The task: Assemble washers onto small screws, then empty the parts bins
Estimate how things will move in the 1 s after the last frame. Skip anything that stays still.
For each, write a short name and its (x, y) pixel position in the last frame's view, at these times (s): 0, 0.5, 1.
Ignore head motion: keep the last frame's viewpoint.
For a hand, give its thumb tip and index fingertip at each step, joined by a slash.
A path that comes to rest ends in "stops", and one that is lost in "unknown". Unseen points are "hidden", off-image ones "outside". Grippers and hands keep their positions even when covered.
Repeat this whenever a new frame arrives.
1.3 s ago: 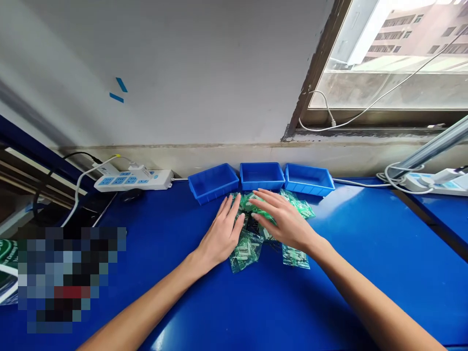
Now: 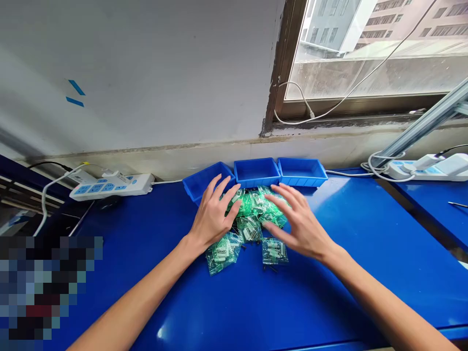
small green bag of parts: (222, 253) (230, 251) (243, 252)
small green bag of parts: (275, 252) (269, 239) hidden
left hand: (239, 203)/(240, 187) (230, 230)/(218, 204) (248, 221)/(235, 196)
right hand: (266, 225)/(261, 195) (250, 250)/(246, 214) (252, 234)/(255, 192)

